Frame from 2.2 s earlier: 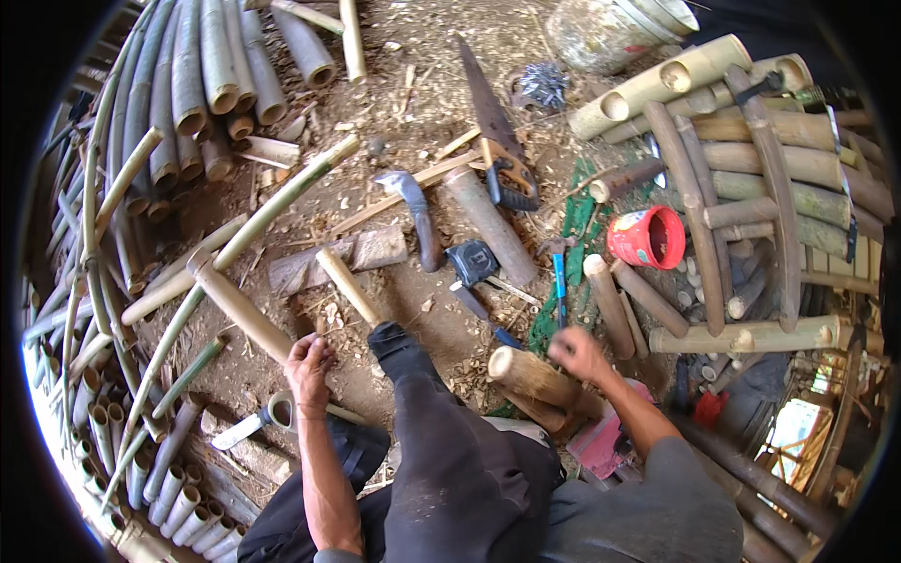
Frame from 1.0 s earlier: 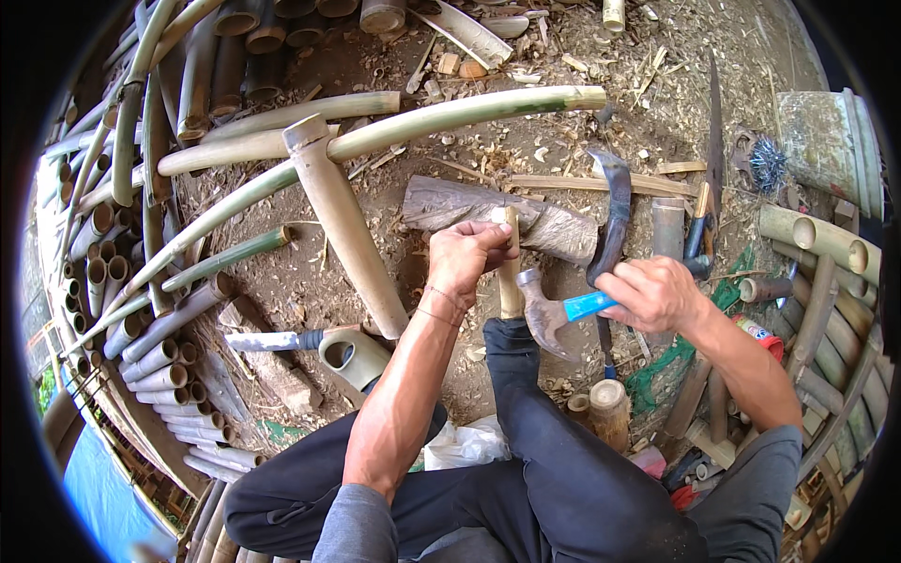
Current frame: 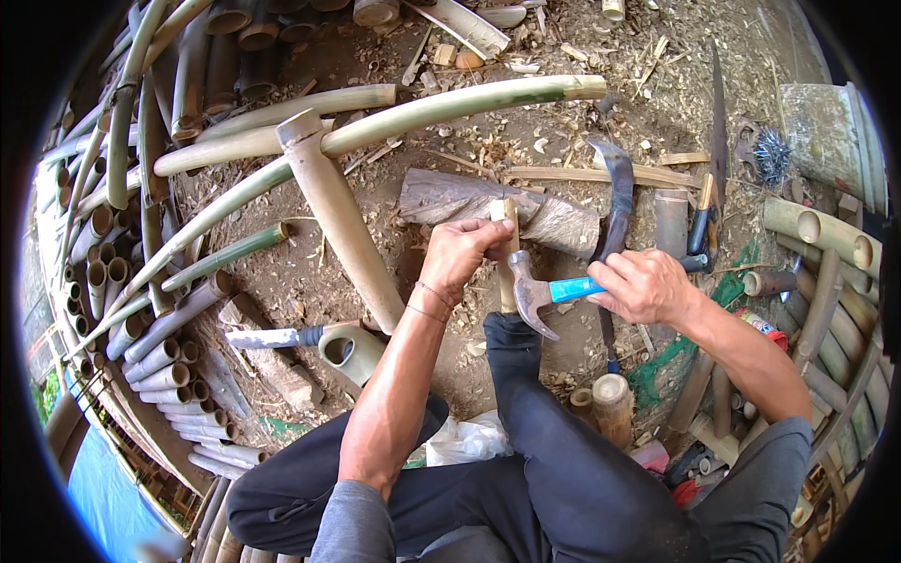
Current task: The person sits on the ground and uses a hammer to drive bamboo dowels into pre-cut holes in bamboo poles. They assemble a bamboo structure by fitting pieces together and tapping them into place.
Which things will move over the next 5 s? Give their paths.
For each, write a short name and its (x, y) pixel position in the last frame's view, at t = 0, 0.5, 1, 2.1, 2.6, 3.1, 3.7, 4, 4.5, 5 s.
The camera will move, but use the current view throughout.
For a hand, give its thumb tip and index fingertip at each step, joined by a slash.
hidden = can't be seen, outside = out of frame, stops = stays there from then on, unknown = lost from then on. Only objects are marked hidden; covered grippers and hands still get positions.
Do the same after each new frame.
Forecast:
blue-handled claw hammer: (572, 290) (561, 277) (562, 283) (673, 369) (673, 369) (673, 369) (673, 369) (666, 349) (667, 360) (643, 326)
short thin bamboo piece with angled end: (505, 262) (505, 262) (505, 262) (475, 279) (484, 283) (502, 261) stops
left hand: (507, 221)/(506, 233) (512, 218)/(510, 226) (512, 216)/(511, 223) (499, 295)/(479, 271) (500, 289)/(484, 279) (626, 334)/(633, 290) (475, 257)/(473, 254) (486, 238)/(484, 240) (503, 225)/(502, 229) (500, 221)/(504, 226)
right hand: (592, 304)/(600, 276) (586, 292)/(591, 262) (587, 292)/(594, 265) (759, 205)/(768, 202) (768, 183)/(765, 185) (726, 308)/(733, 271) (630, 356)/(654, 337) (635, 355)/(650, 346) (653, 369)/(662, 369) (650, 350)/(655, 325)

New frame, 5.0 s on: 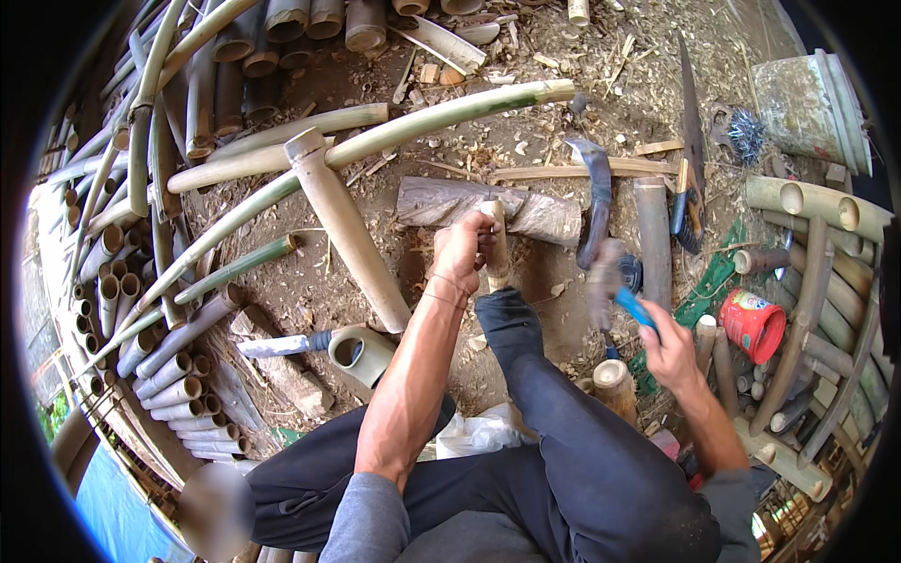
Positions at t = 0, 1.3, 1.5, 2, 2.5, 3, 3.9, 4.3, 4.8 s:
blue-handled claw hammer: (632, 305) (555, 255) (580, 310) hidden hidden hidden hidden hidden (668, 406)
short thin bamboo piece with angled end: (497, 256) (497, 256) (497, 256) (497, 256) (497, 256) (678, 291) (782, 363) (737, 346) (580, 225)
long bamboo pole with thick bamboo leg: (317, 173) (317, 173) (317, 173) (321, 162) (288, 174) (269, 299) (608, 474) (600, 417) (607, 423)
left hand: (491, 219)/(495, 224) (493, 210)/(498, 217) (477, 216)/(476, 226) (396, 266)/(359, 247) (324, 188)/(251, 140) unknown
right hand: (642, 328)/(645, 305) (579, 269)/(599, 252) (600, 310)/(612, 293) (636, 356)/(643, 343) (523, 285)/(496, 276) (635, 306)/(655, 282) (761, 365)/(776, 348) (710, 355)/(727, 340) (552, 244)/(562, 193)

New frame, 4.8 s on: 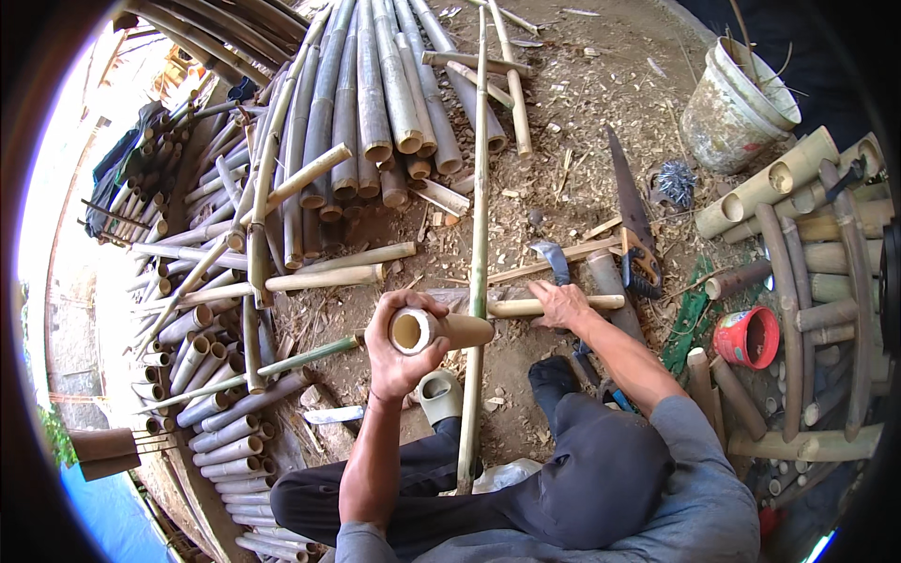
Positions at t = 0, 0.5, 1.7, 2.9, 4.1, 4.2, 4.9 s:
short thin bamboo piece with angled end: (555, 305) (564, 280) (544, 320) (436, 335) (483, 353) (482, 352) (486, 346)
long bamboo pole with thick bamboo leg: (469, 331) (495, 312) (512, 271) (498, 294) (483, 293) (484, 292) (487, 299)
left hand: (448, 341)/(422, 303) (498, 328)/(479, 294) (526, 315)/(499, 262) (441, 321)/(413, 310) (493, 336)/(474, 321) (491, 336)/(471, 321) (501, 341)/(481, 324)
right hand: (536, 324)/(535, 285) (545, 283)/(554, 254) (530, 335)/(540, 307) (504, 322)/(524, 251) (483, 302)/(462, 275) (480, 303)/(463, 277) (505, 316)/(465, 279)

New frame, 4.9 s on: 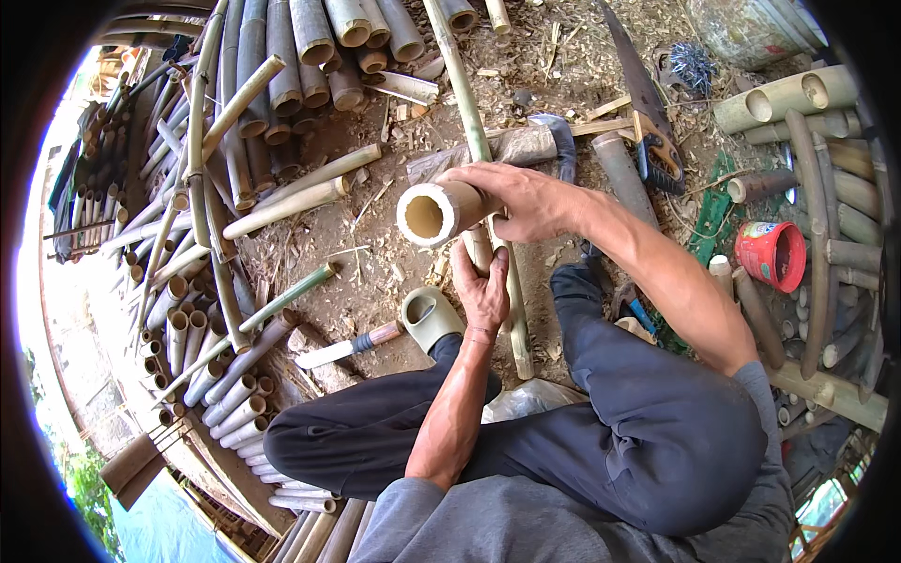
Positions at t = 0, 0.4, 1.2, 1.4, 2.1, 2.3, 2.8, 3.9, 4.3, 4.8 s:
short thin bamboo piece with angled end: (480, 256) (486, 271) (482, 276) (486, 279) (495, 282) (499, 295) (487, 276) (451, 306) (436, 279) (454, 255)
long bamboo pole with thick bamboo leg: (476, 198) (481, 198) (480, 194) (487, 193) (484, 194) (489, 199) (484, 195) (485, 202) (514, 177) (532, 181)
left hand: (499, 249)/(471, 230) (508, 257)/(492, 233) (492, 238)/(450, 186) (496, 238)/(456, 185) (511, 247)/(491, 193) (514, 238)/(496, 197) (497, 245)/(484, 211) (404, 268)/(411, 265) (381, 238)/(395, 239) (389, 219)/(405, 213)
right hand: (500, 220)/(442, 178) (497, 228)/(447, 178) (510, 211)/(481, 154) (524, 312)/(517, 286) (511, 321)/(510, 306) (512, 323)/(509, 307) (510, 323)/(512, 288) (492, 279)/(493, 274) (530, 246)/(517, 250) (535, 252)/(522, 260)

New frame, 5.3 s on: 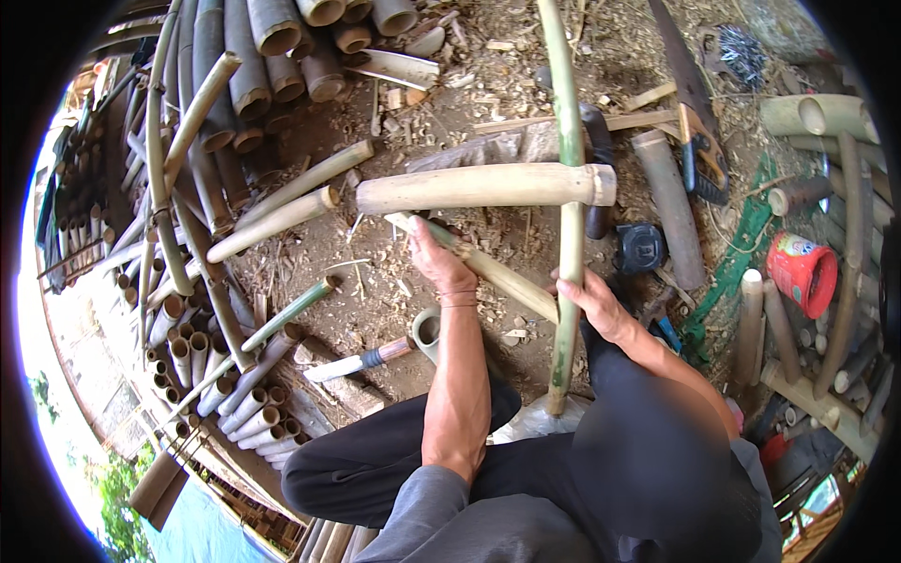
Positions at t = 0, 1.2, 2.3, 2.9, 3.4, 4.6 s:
short thin bamboo piece with angled end: (476, 263) (488, 274) (482, 273) (482, 273) (490, 260) (493, 254)
long bamboo pole with thick bamboo leg: (562, 184) (560, 189) (573, 201) (568, 191) (568, 183) (572, 164)
left hand: (410, 221)/(423, 213) (434, 224)/(447, 214) (456, 233)/(449, 202) (455, 241)/(427, 179) (450, 219)/(430, 147) (444, 191)/(421, 120)
right hand: (560, 282)/(554, 276) (553, 296)/(552, 291) (549, 326)/(547, 304) (547, 324)/(544, 303) (548, 314)/(535, 299) (557, 338)/(545, 283)

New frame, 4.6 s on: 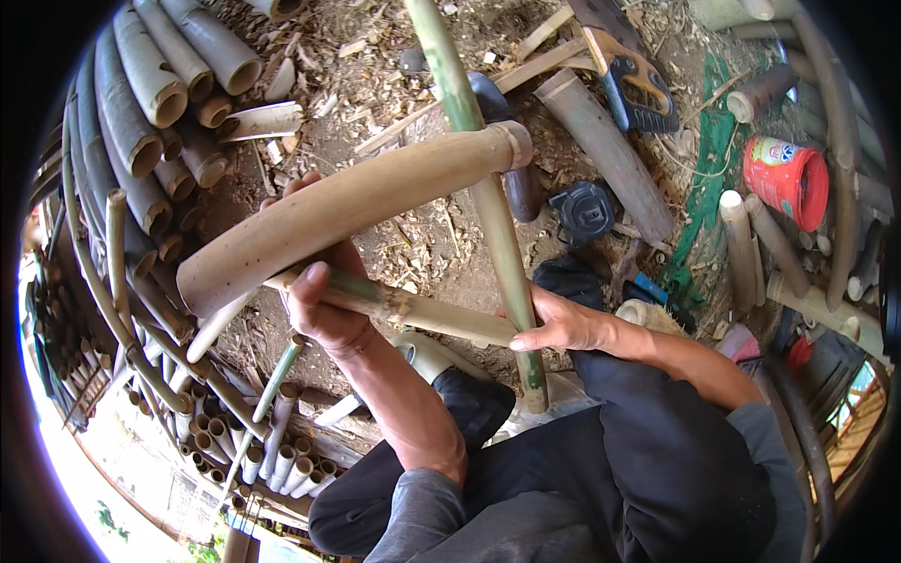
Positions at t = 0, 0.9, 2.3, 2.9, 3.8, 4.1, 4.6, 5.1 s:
blue-handled claw hammer: (649, 290) (649, 290) (649, 290) (649, 290) (649, 290) (649, 292) (608, 395) (504, 387)
short thin bamboo piece with angled end: (398, 307) (399, 307) (374, 293) (405, 298) (395, 282) (399, 282) (401, 288) (408, 301)
long bamboo pole with thick bamboo leg: (465, 156) (469, 162) (339, 163) (298, 179) (319, 177) (297, 175) (306, 178) (316, 181)
left hand: (316, 271)/(276, 194) (344, 269)/(286, 192) (330, 230)/(264, 199) (342, 189)/(239, 167) (325, 207)/(241, 185) (354, 195)/(256, 170) (351, 198)/(261, 165) (360, 199)/(258, 162)
right hand: (514, 348)/(492, 283) (516, 363)/(506, 270) (469, 286)/(454, 224) (611, 234)/(621, 207) (694, 268)/(700, 258) (658, 287)/(661, 272) (638, 322)/(638, 301) (554, 336)/(561, 318)

